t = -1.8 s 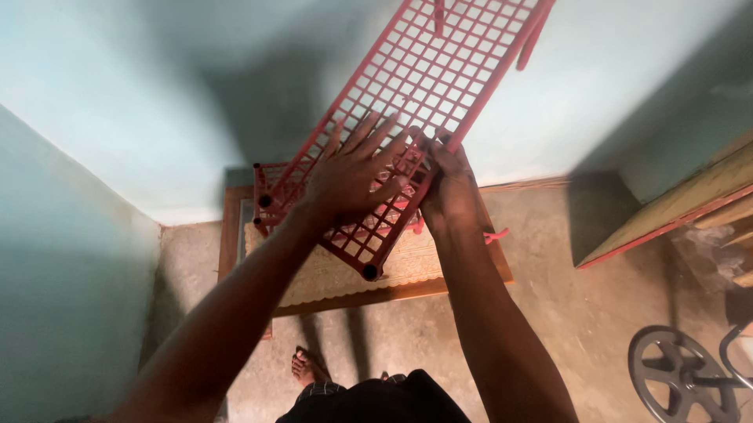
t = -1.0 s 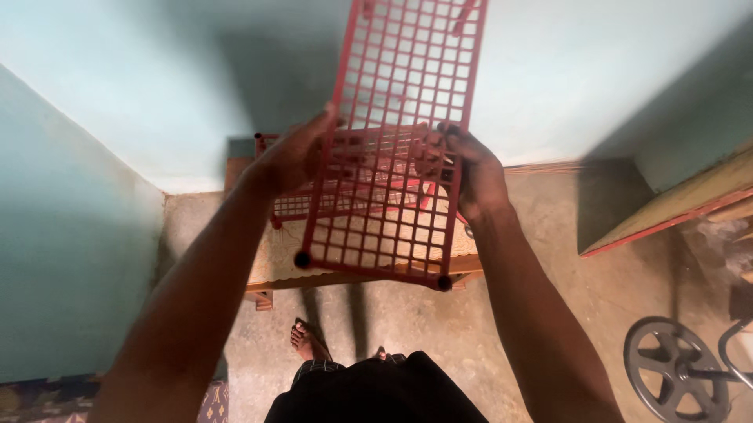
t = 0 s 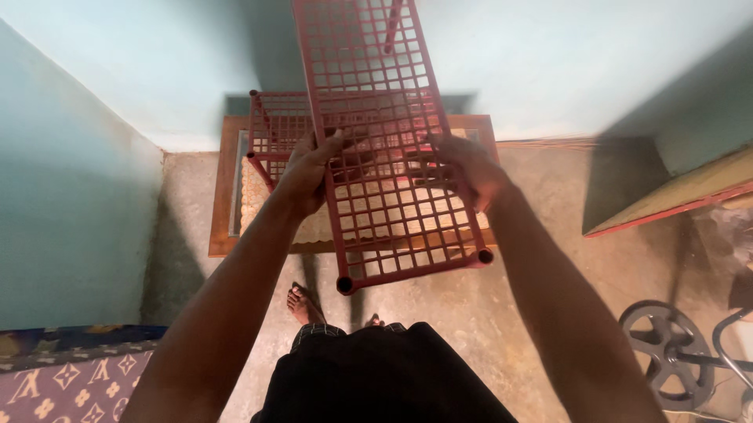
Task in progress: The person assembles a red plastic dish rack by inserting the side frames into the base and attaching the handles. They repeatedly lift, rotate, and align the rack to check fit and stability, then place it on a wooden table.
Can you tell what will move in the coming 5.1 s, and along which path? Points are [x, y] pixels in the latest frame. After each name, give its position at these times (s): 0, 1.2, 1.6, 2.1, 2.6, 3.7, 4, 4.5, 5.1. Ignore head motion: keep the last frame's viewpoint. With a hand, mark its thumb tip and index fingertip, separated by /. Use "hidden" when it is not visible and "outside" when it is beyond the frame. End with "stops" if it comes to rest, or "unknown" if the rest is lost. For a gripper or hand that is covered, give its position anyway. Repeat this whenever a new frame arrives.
red plastic grid shelf with legs: [379, 123] [368, 168] [430, 127] [326, 115] [329, 114] [405, 139] [404, 141] [303, 142] [257, 134]
left hand: [338, 133]/[348, 127] [372, 65]/[367, 19] [315, 119]/[319, 134] [348, 158]/[348, 131] [360, 188]/[366, 175] [337, 169]/[301, 129] [303, 182]/[280, 163] [347, 176]/[348, 175] [279, 176]/[275, 142]
right hand: [437, 140]/[423, 142] [427, 200]/[416, 178] [459, 164]/[463, 142] [353, 228]/[358, 170] [314, 151]/[328, 121] [415, 203]/[417, 161] [421, 205]/[421, 159] [360, 225]/[347, 185] [507, 224]/[515, 205]

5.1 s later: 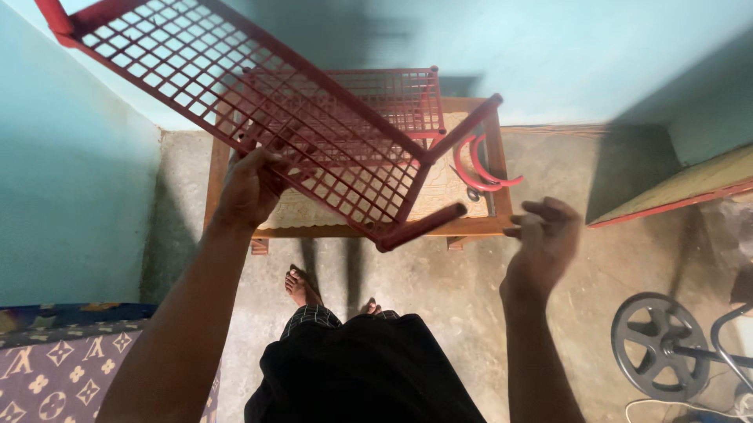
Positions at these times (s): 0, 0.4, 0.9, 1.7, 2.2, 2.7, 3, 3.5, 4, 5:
red plastic grid shelf with legs: [259, 112] [345, 141] [344, 146] [361, 150] [347, 157] [318, 150] [302, 145] [267, 71] [301, 73] [330, 58]
left hand: [280, 157]/[277, 121] [325, 174]/[335, 138] [393, 181]/[395, 129] [296, 171]/[291, 127] [273, 149]/[288, 143] [256, 138]/[264, 137] [231, 119]/[246, 132] [91, 24]/[165, 33] [122, 58]/[154, 75] [192, 55]/[206, 70]
right hand: [514, 218]/[524, 198] [431, 231]/[431, 190] [421, 244]/[420, 194] [467, 238]/[454, 200] [465, 220]/[441, 192] [453, 202]/[512, 172] [417, 189]/[422, 175] [383, 127]/[390, 112] [424, 74]/[427, 45] [460, 46]/[458, 50]

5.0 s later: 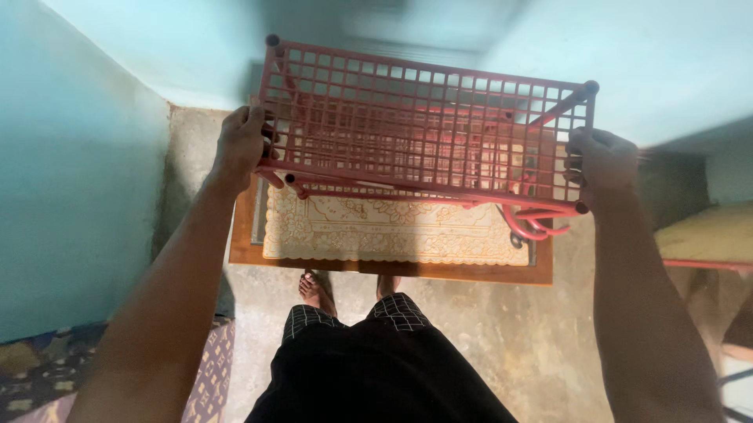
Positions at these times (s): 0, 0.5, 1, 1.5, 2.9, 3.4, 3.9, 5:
red plastic grid shelf with legs: [424, 127] [417, 114] [419, 118] [418, 119] [412, 118] stops
right hand: [576, 135]/[570, 136] [559, 112]/[554, 116] [560, 119]/[555, 122] [554, 122]/[550, 126] [565, 131]/[552, 138] [570, 146]/[555, 156] stops

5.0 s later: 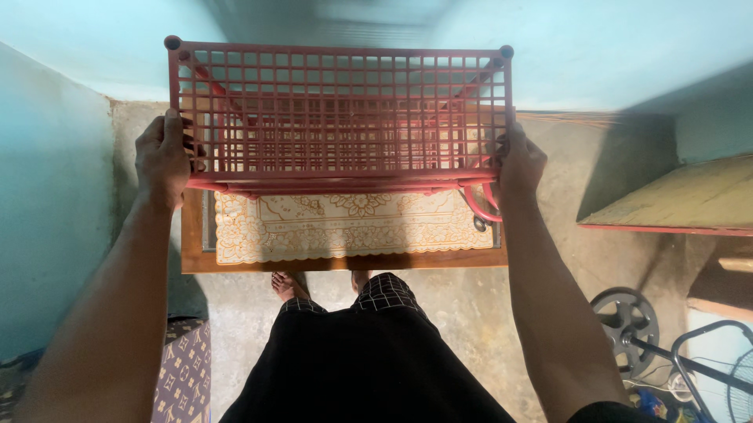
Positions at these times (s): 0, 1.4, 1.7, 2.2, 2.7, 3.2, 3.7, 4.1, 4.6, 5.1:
red plastic grid shelf with legs: [344, 115] [343, 112] [342, 110] [339, 108] [337, 101] [339, 94] [340, 92] [348, 107] [359, 124] [354, 125]
left hand: [170, 111]/[192, 130] [166, 115]/[185, 129] [165, 113]/[183, 129] [165, 112]/[183, 127] [167, 59]/[164, 79] [178, 46]/[168, 73] [171, 59]/[160, 79] [169, 112]/[186, 139] [191, 119]/[208, 153] [187, 109]/[193, 124]
right hand: [516, 124]/[501, 139] [472, 93]/[461, 95] [476, 101]/[466, 102] [480, 98]/[473, 96] [488, 27]/[480, 47] [485, 31]/[488, 45] outside/[509, 6] [521, 141]/[522, 135] [540, 144]/[516, 157] [527, 132]/[533, 137]

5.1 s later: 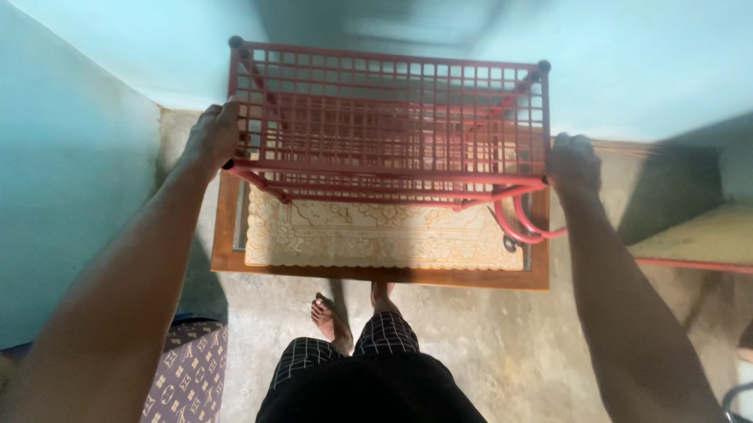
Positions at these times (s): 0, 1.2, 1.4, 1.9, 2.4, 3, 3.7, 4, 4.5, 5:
red plastic grid shelf with legs: [388, 115] [383, 108] [376, 115] [386, 103] [385, 106] [353, 113] stops
red curved plastic handle: [520, 214] [520, 214] [520, 214] [520, 214] [520, 214] [506, 207] [547, 167] [600, 94] [574, 104] [560, 109]
left hand: [232, 93]/[235, 111] [279, 49]/[252, 15] [282, 62]/[246, 18] [284, 94]/[248, 55] [289, 94]/[254, 56] [475, 141]/[473, 91] [532, 145]/[525, 101] [519, 144]/[512, 101] [525, 144]/[515, 100] [518, 143]/[516, 104]
right hand: [558, 138]/[564, 144] [511, 67]/[537, 40] [510, 73]/[539, 42] [510, 94]/[540, 53] [535, 96]/[554, 76] [510, 217]/[520, 204] [550, 167]/[553, 165] [616, 73]/[598, 81] [577, 56]/[580, 81] [565, 56]/[562, 69]

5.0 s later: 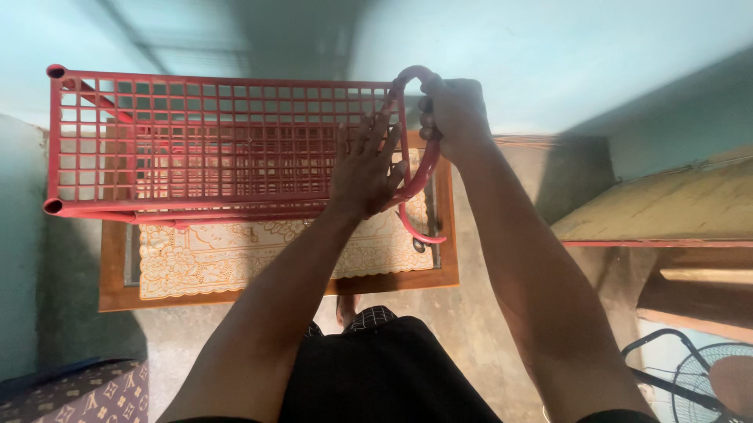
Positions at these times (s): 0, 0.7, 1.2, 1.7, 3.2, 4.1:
red curved plastic handle: [433, 129] [430, 130] [434, 129] [418, 130] stops
red curved plastic handle: [405, 221] [405, 221] [405, 221] [405, 221] [408, 209] [504, 252]
left hand: [402, 164]/[396, 125] [404, 170]/[395, 129] [403, 173]/[395, 129] [406, 170]/[396, 128] [407, 162]/[398, 115] [118, 229]/[97, 195]
right hand: [421, 79]/[423, 91] [426, 99]/[414, 119] [432, 116]/[421, 129] [414, 126]/[411, 144] [418, 241]/[423, 229] [522, 254]/[508, 245]

